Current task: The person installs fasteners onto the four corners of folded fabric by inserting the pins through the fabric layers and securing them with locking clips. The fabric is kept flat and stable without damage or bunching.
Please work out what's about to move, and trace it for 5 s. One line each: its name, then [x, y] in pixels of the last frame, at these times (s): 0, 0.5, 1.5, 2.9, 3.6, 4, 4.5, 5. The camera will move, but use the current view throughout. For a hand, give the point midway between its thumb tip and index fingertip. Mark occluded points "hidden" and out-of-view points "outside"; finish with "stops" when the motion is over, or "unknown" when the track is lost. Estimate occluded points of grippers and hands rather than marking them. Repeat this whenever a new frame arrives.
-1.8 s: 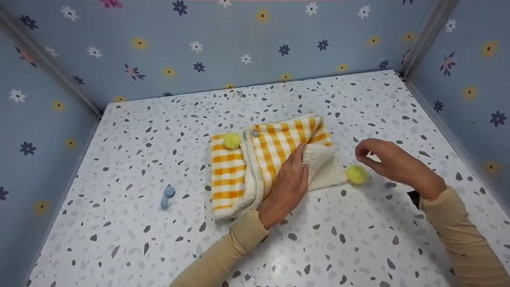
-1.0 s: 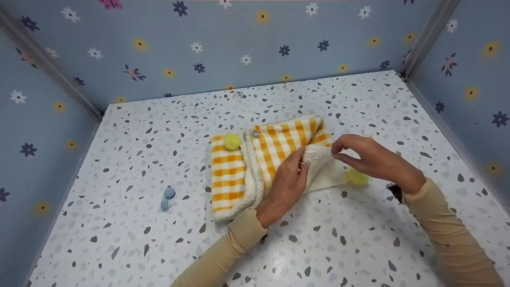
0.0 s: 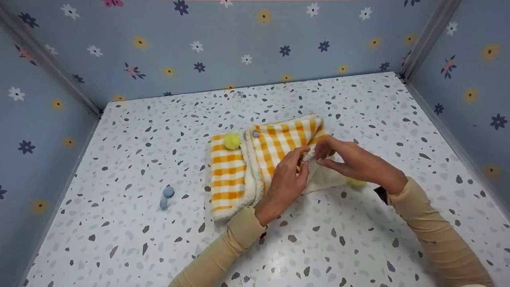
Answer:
left hand: [304, 151] [306, 154] [307, 158] [259, 156] [224, 158] [203, 166] [183, 176] [174, 187]
right hand: [311, 155] [310, 161] [316, 161] [312, 163] [313, 166] stops

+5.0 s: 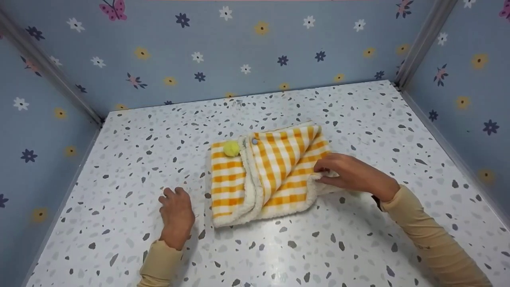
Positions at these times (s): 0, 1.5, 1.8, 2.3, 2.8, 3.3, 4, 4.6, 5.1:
left hand: [174, 194] [205, 162] [221, 157] [248, 155] [269, 157] [284, 160] [296, 163] [299, 163] [306, 165]

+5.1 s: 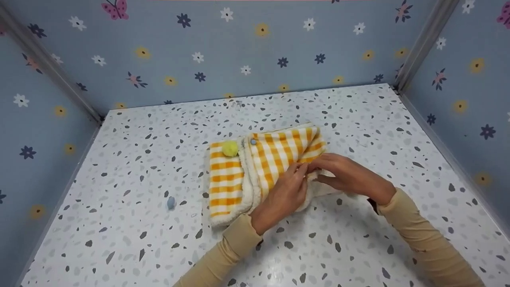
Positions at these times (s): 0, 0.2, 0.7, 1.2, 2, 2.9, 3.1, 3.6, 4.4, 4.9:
round blue fastener pin: hidden hidden hidden [304, 165] [286, 147] [262, 139] [259, 139] [261, 144] stops
left hand: [304, 166] [303, 166] [297, 176] [295, 172] [277, 156] [259, 150] [257, 152] [262, 155] [275, 154] [293, 166]
right hand: [306, 173] [306, 171] [312, 171] [308, 169] [291, 154] [265, 141] [262, 141] [260, 144] [275, 147] [296, 151]

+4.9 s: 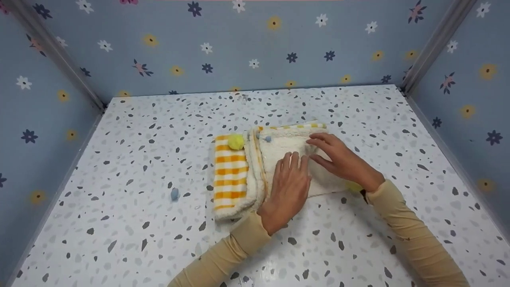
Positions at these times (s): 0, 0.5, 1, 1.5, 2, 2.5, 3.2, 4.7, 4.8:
left hand: [300, 163] [313, 177] [322, 193] [321, 195] [309, 184] [311, 179] [311, 168] [305, 152] [304, 151]
right hand: [303, 148] [325, 155] [345, 162] [355, 168] [366, 172] [376, 191] [376, 191] [341, 172] [338, 171]

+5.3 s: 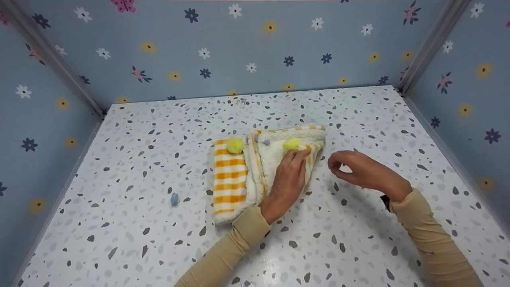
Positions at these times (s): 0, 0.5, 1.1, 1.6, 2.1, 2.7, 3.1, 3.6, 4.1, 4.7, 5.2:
left hand: [303, 151] [301, 150] [303, 150] [300, 147] [303, 149] [309, 153] [307, 151] [306, 165] [294, 171] [257, 163] [215, 161]
right hand: [325, 168] [319, 166] [310, 163] [304, 153] [304, 156] [306, 152] [309, 154] [312, 157] [314, 159] stops

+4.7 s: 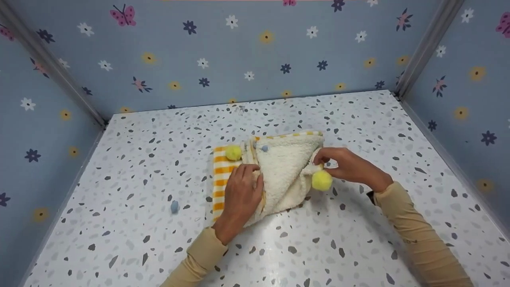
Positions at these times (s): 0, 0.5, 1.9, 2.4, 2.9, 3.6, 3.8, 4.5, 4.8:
left hand: [255, 169] [214, 168] [190, 187] [178, 185] [181, 193] [217, 161] [230, 156] [264, 156] [277, 156]

